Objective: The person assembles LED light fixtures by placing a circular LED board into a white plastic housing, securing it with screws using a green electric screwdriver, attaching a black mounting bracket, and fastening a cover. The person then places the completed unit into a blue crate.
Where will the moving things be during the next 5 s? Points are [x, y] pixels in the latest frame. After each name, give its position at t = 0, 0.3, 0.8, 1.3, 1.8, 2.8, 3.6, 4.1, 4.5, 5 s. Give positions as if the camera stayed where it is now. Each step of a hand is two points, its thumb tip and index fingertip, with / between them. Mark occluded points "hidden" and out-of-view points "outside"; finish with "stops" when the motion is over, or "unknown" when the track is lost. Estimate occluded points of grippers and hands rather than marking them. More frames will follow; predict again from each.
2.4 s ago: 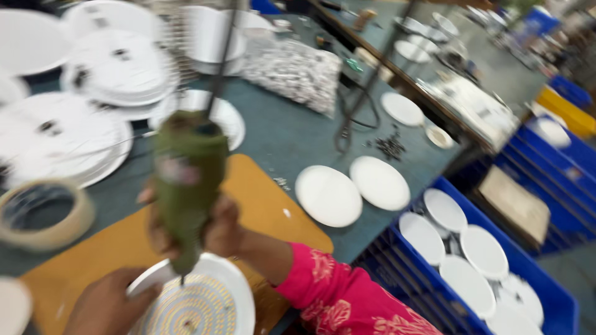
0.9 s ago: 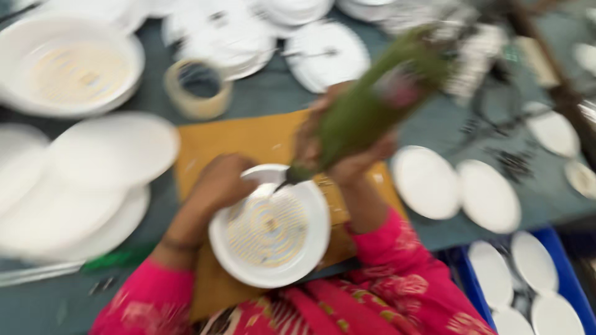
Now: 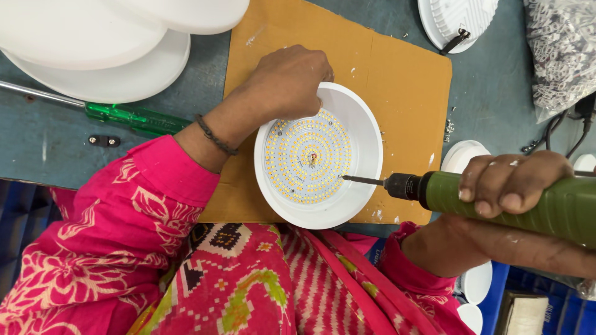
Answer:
green electric screwdriver: [508, 200] [505, 203] [506, 217] [557, 212] [576, 221] [586, 210] [595, 218] [519, 118] [507, 98] [497, 111]
white housing with LED board: [319, 155] [319, 156] [320, 160] [320, 156] [318, 154] [315, 149] [314, 149] [326, 150] [330, 153] [332, 157]
left hand: [305, 98]/[323, 89] [305, 98]/[322, 90] [305, 100]/[318, 97] [312, 101]/[323, 92] [314, 97]/[324, 86] [312, 95]/[320, 82] [313, 95]/[319, 84] [348, 80]/[321, 89] [350, 85]/[324, 93] [349, 90]/[328, 94]
right hand: outside/[521, 208] outside/[517, 215] outside/[569, 196] outside outside/[576, 205] outside/[591, 186] outside outside/[568, 86] outside/[543, 53] outside/[539, 65]

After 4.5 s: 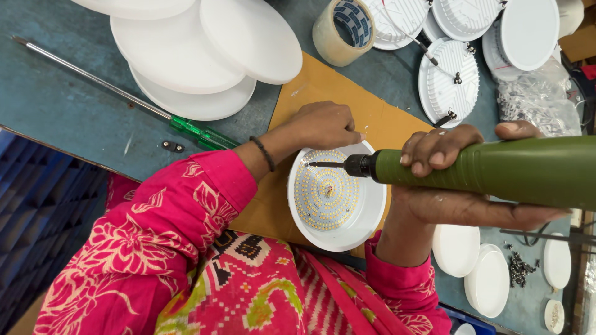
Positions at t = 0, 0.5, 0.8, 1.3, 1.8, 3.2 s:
green electric screwdriver: [484, 169] [478, 180] [476, 185] [532, 173] outside outside
white housing with LED board: [336, 194] [337, 197] [338, 198] [336, 192] [309, 176] [304, 178]
left hand: [359, 140]/[336, 143] [358, 144]/[339, 145] [361, 145]/[347, 141] [358, 139]/[337, 137] [327, 105]/[320, 109] [313, 58]/[290, 86]
right hand: [566, 228]/[505, 138] [580, 228]/[503, 145] [564, 242]/[500, 150] outside/[568, 137] [450, 217]/[475, 204] [370, 213]/[377, 204]

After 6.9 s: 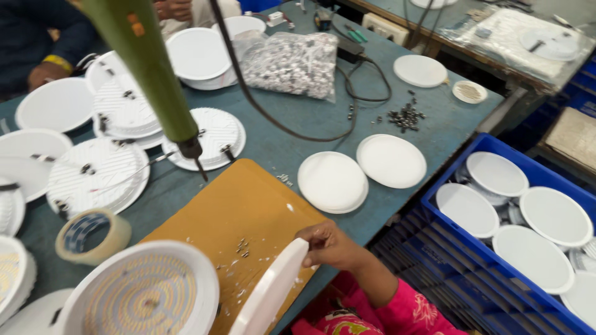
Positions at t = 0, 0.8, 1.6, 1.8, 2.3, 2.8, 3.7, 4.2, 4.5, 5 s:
white housing with LED board: [142, 298] [213, 266] [227, 252] [230, 252] [231, 251] [220, 248] [206, 248] [202, 264] [199, 271] [213, 256]
white round diffuser cover: [270, 290] [256, 273] [234, 269] [233, 269] [229, 262] [217, 254] [206, 250] [210, 274] hidden hidden
left hand: [91, 311]/[70, 306] [152, 303]/[147, 278] [226, 294]/[158, 255] [221, 290]/[197, 278] [200, 272]/[157, 251] [174, 257]/[142, 246] [162, 256]/[147, 247] [169, 287]/[130, 275] [170, 326]/[136, 299] [189, 285]/[157, 260]
right hand: [305, 266]/[297, 255] [290, 247]/[282, 239] [233, 274]/[227, 252] [225, 277]/[222, 261] [243, 248]/[237, 225] [225, 251]/[212, 226] [220, 292]/[168, 251] [194, 268]/[170, 232] [199, 279]/[166, 269] [209, 262]/[188, 247]

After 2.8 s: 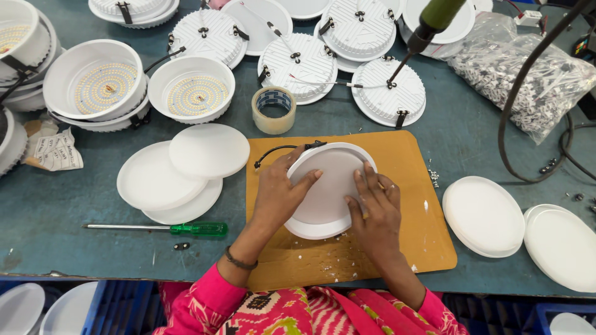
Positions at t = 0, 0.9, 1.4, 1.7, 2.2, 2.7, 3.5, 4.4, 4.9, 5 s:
white housing with LED board: [330, 190] [318, 180] [315, 195] [314, 201] [331, 195] [332, 199] [340, 201] [329, 217] [323, 222] [322, 222]
white round diffuser cover: [330, 193] [318, 182] [315, 207] hidden hidden hidden hidden hidden hidden hidden
left hand: [319, 173]/[302, 146] [304, 164]/[295, 149] [301, 190]/[287, 161] [290, 217]/[292, 182] [323, 202]/[321, 167] [322, 205]/[318, 174] [341, 203]/[339, 148] [337, 223]/[340, 182] [318, 226]/[319, 190] [314, 225]/[321, 191]
right hand: [347, 198]/[356, 172] [315, 221]/[308, 164] [327, 192]/[339, 154] [327, 203]/[320, 178] [338, 197]/[338, 174] [384, 188]/[381, 169] [352, 200]/[354, 169] [354, 222]/[353, 198] [381, 199]/[380, 196] [379, 197]/[376, 193]

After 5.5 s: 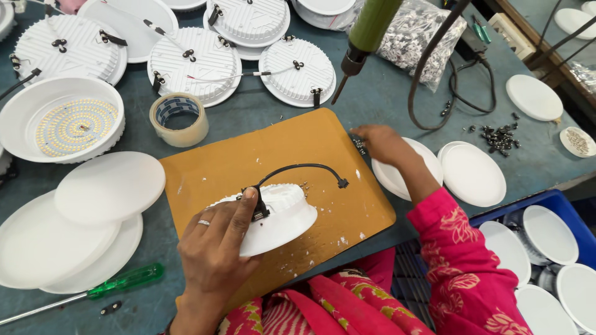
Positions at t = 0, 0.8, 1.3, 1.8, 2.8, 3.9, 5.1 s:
green electric screwdriver: [372, 23] [372, 23] [372, 23] [372, 23] [372, 23] [372, 23] [463, 114]
white housing with LED board: [264, 219] [246, 188] [262, 197] [265, 199] [259, 198] [264, 192] [266, 194]
left hand: [248, 228]/[250, 182] [243, 194]/[207, 145] [241, 211]/[239, 154] [249, 209]/[243, 157] [277, 191]/[278, 147] [277, 191]/[272, 141] [283, 189]/[273, 143]
right hand: [366, 144]/[354, 130] [355, 135]/[358, 130] [360, 143]/[356, 138] [360, 140]/[355, 136] [292, 180]/[295, 173] [346, 131]/[333, 132] [545, 92]/[529, 113]

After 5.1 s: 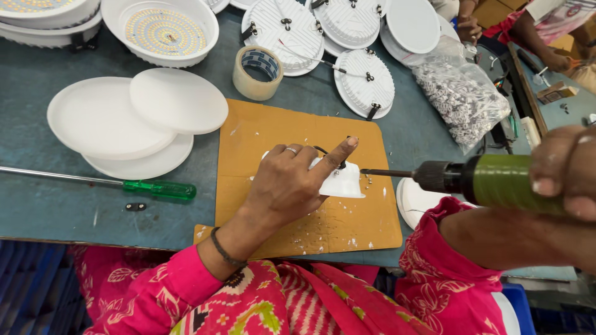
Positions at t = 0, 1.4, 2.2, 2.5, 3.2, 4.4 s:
green electric screwdriver: [526, 181] [500, 168] [517, 137] [528, 97] stops
white housing with LED board: [319, 177] [314, 176] [314, 175] [287, 161] [294, 198] [304, 218]
left hand: [330, 179]/[353, 135] [322, 178]/[355, 132] [321, 175]/[361, 141] [278, 166]/[273, 132] [286, 210]/[292, 161] [300, 231]/[328, 178]
right hand: outside/[581, 203] [593, 196]/[570, 186] [564, 113]/[556, 90] [486, 178]/[539, 166] [304, 201]/[301, 175] [340, 166]/[321, 188]

